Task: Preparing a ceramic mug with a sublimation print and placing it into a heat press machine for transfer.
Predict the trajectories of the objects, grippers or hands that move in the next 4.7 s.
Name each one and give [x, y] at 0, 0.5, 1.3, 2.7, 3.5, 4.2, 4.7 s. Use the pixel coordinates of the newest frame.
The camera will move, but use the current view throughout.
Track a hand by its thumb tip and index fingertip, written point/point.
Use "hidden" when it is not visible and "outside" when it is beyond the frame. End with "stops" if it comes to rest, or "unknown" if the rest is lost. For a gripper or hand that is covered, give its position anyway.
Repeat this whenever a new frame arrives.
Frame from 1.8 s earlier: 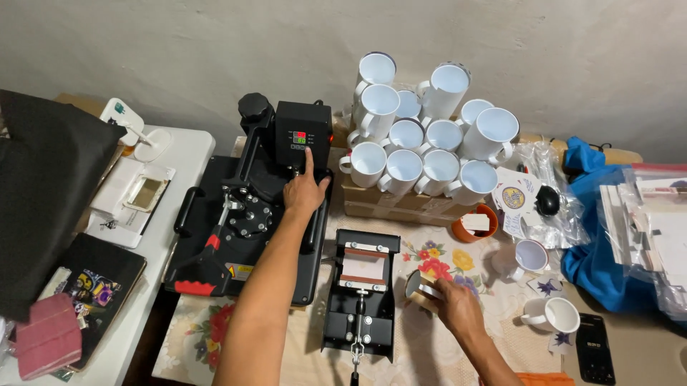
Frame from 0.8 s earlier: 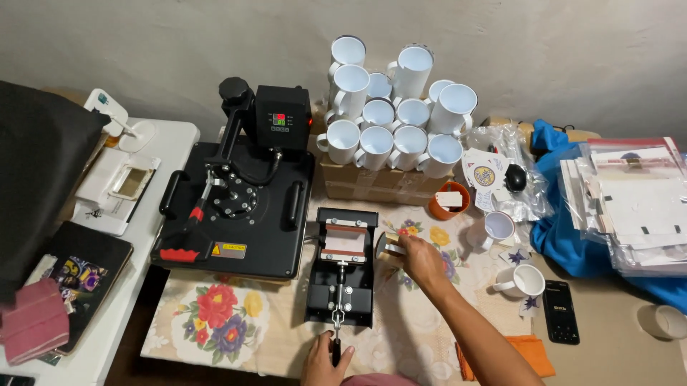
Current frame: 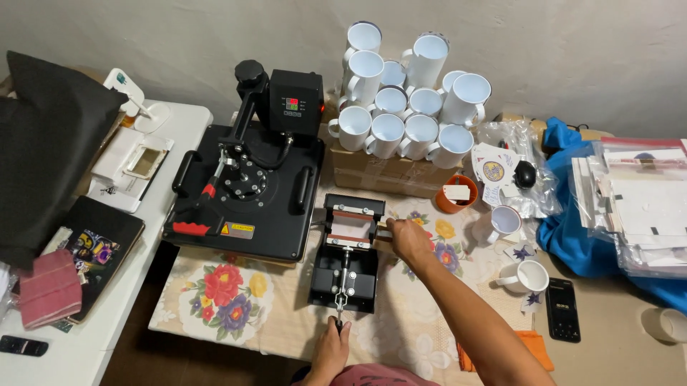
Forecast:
white mug wrapped in printed transfer paper: [383, 233] [377, 231] [375, 232] [361, 229] [349, 226] stops
right hand: [386, 240]/[395, 235] [371, 241]/[386, 231] [379, 236]/[387, 233] [366, 235]/[369, 228] [365, 234]/[359, 225] [355, 232]/[353, 222] [349, 233]/[352, 222]

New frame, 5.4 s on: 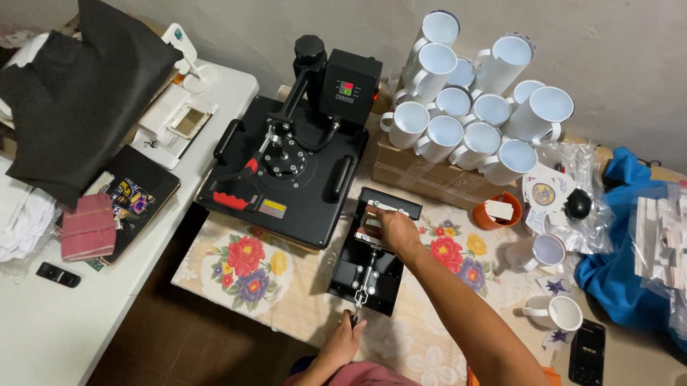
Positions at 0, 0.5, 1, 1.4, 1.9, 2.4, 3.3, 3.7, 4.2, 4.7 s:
black lever handle of the mug press: [353, 323] [351, 327] [347, 345] [366, 284] [380, 240] stops
orange cloth: [526, 379] [526, 379] [526, 379] [526, 379] [521, 381] [505, 374] [378, 285] [379, 284] [392, 287] [387, 286]
left hand: [365, 320]/[353, 316] [361, 325]/[347, 320] [361, 363]/[344, 337] [384, 284]/[370, 277] [393, 237]/[383, 232] stops
right hand: [364, 231]/[384, 225] [376, 229]/[381, 217] [371, 226]/[384, 220] [440, 272]/[445, 260] [500, 385]/[502, 352] [490, 376]/[492, 366] [369, 300]/[380, 273] [371, 294]/[376, 273] [366, 317]/[382, 281] [359, 310]/[387, 265]

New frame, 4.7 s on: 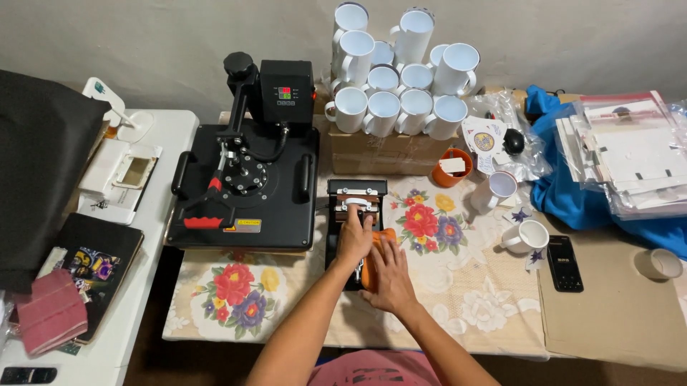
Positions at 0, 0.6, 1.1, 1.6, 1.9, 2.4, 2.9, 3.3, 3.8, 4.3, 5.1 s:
orange cloth: [378, 258] [381, 271] [381, 272] [380, 269] [378, 267] [371, 264] stops
left hand: [370, 216]/[362, 212] [371, 216]/[362, 213] [371, 216]/[362, 213] [370, 216]/[362, 213] [370, 218]/[364, 211] [368, 217]/[361, 210] [367, 216]/[362, 210] [366, 205]/[362, 214] [364, 211]/[367, 229] stops
right hand: [359, 294]/[372, 243] [386, 282]/[389, 266] [389, 275]/[387, 260] [381, 294]/[395, 258] [372, 271]/[367, 242] [371, 273]/[369, 256] [371, 269]/[370, 256] [369, 268]/[369, 257] [371, 273]/[366, 257] [376, 269]/[369, 256] [378, 273]/[370, 261]

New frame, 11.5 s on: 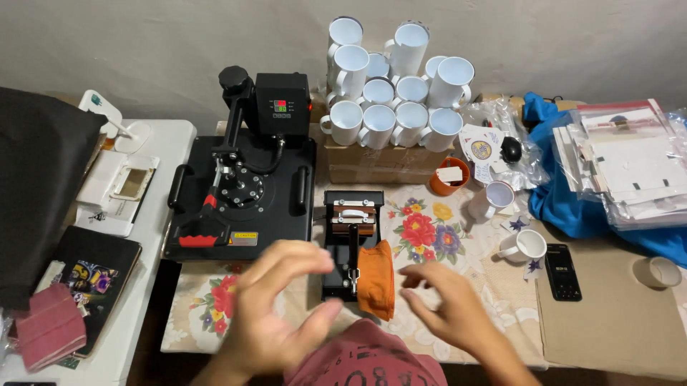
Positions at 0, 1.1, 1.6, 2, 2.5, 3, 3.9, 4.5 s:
left hand: [333, 253]/[321, 246] [356, 221]/[359, 237] stops
right hand: [427, 284]/[428, 263] [358, 274]/[360, 266] [360, 277]/[360, 268] stops

